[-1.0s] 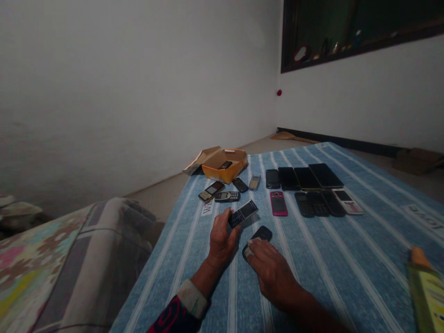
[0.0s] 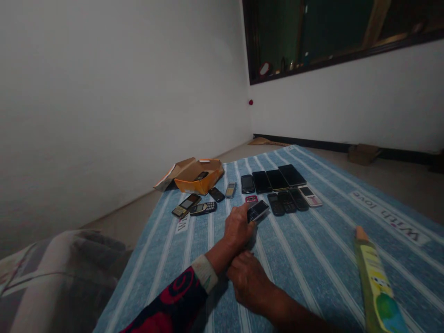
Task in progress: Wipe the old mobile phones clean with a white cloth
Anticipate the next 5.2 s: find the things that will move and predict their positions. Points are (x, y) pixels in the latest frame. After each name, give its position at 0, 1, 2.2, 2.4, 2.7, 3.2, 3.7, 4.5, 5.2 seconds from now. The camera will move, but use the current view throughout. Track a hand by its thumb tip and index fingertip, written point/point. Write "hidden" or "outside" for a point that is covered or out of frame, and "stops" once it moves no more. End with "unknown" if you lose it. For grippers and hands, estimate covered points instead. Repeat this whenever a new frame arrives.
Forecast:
gray rectangular keypad phone: (257, 214) (265, 203) stops
small white cloth: hidden hidden hidden (226, 262) (226, 259) (226, 259) (228, 255) (230, 249) (235, 242)
left hand: (251, 222)/(249, 206) (273, 216)/(265, 201) (263, 214)/(260, 200) (240, 224)/(240, 214) (218, 257)/(220, 245) (227, 272)/(227, 253) (231, 265)/(229, 248) (232, 265)/(229, 245) (232, 266)/(227, 243)
right hand: (235, 279)/(224, 277) (236, 280)/(229, 279) (233, 277)/(224, 275) (232, 274)/(224, 273) (233, 272)/(221, 267) (233, 272)/(220, 267) (232, 268)/(222, 264) (235, 259)/(225, 257) (237, 248)/(231, 249)

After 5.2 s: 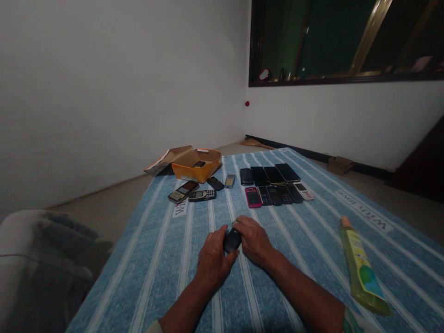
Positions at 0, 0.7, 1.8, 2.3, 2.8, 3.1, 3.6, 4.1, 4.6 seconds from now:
small white cloth: (236, 227) (233, 230) (231, 235) (244, 227) (231, 238) (239, 230) (237, 231) (237, 235) (237, 237)
left hand: (231, 249)/(227, 227) (231, 249)/(228, 227) (234, 249)/(229, 230) (234, 251)/(227, 237) (235, 249)/(229, 245) (234, 250)/(231, 242) (232, 252)/(236, 244) (233, 252)/(239, 243) (234, 253)/(241, 246)
right hand: (238, 232)/(231, 233) (237, 242)/(228, 238) (238, 247)/(227, 243) (253, 234)/(239, 226) (241, 245)/(229, 242) (245, 238)/(234, 234) (245, 239)/(233, 237) (242, 241)/(233, 244) (243, 240)/(236, 245)

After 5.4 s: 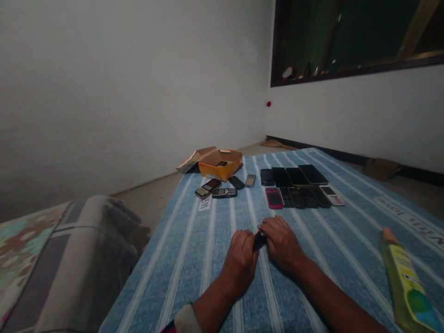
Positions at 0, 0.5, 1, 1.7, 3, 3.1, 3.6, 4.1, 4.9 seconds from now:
dark rounded keypad phone: (261, 239) (259, 236) (256, 234) stops
small white cloth: (262, 230) (268, 223) (262, 224) (257, 225) (252, 228) (250, 231) (255, 226) stops
left hand: (254, 248)/(261, 242) (251, 248)/(255, 237) (253, 244)/(249, 236) stops
right hand: (267, 232)/(258, 234) (275, 228)/(262, 219) (269, 230)/(260, 223) (260, 237)/(250, 229) (253, 249)/(245, 233) (251, 252)/(243, 235) (254, 241)/(248, 233) (251, 245)/(245, 237) (256, 241)/(248, 235)

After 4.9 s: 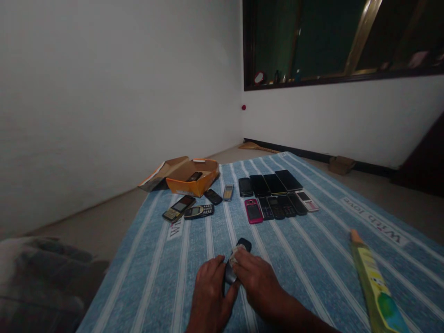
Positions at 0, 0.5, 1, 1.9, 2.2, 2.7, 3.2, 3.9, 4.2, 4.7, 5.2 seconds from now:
small white cloth: (235, 255) (241, 251) (247, 242) (243, 251) (241, 252) (248, 245) (247, 246) (240, 253) (240, 252) (239, 250) (236, 254)
right hand: (238, 271)/(229, 265) (247, 267)/(235, 259) (255, 250)/(240, 243) (251, 257)/(236, 253) (250, 260)/(235, 254) (256, 253)/(241, 247) (254, 251)/(241, 247) (248, 269)/(234, 262) (245, 271)/(234, 262) (245, 268)/(233, 258) (241, 273)/(229, 264)

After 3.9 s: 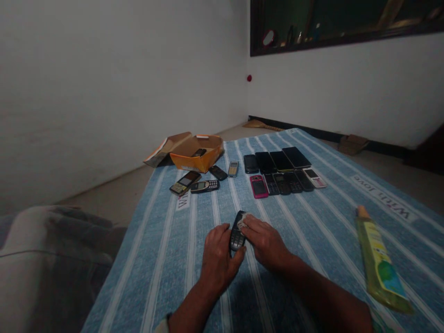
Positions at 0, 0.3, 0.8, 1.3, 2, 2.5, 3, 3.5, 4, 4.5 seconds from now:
small white cloth: (243, 223) (243, 222) (242, 221) (239, 224) (238, 226) (254, 219) (232, 238) (233, 238) (235, 232) (239, 226)
right hand: (250, 236)/(237, 230) (248, 238)/(237, 230) (248, 235)/(236, 227) (244, 239)/(233, 231) (239, 241)/(231, 238) (259, 221)/(245, 219) (237, 253)/(226, 250) (239, 253)/(228, 250) (239, 246)/(228, 244) (244, 238)/(233, 236)

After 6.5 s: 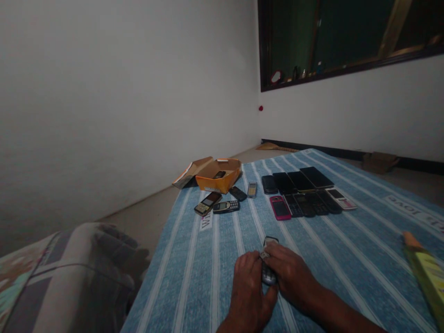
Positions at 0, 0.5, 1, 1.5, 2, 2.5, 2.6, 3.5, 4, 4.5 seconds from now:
dark rounded keypad phone: (270, 261) (269, 260) (270, 259) (269, 259) (270, 260) (273, 264) (272, 265) (273, 287) (275, 287) (263, 270)
small white cloth: (266, 251) (268, 247) (271, 245) (271, 243) (270, 244) (269, 246) (268, 247) (265, 267) stops
left hand: (271, 281)/(271, 264) (270, 281)/(269, 261) (270, 280)/(269, 263) (270, 281)/(269, 262) (273, 282)/(272, 268) (268, 289)/(271, 275) (266, 291)/(270, 275) (272, 308)/(265, 249) (281, 312)/(273, 262) (267, 280)/(262, 256)
right hand: (269, 265)/(261, 268) (273, 258)/(262, 255) (276, 257)/(265, 252) (274, 252)/(266, 253) (273, 251)/(266, 253) (276, 254)/(265, 258) (276, 254)/(265, 258) (271, 270)/(264, 280) (276, 265)/(273, 277) (274, 269)/(267, 276)

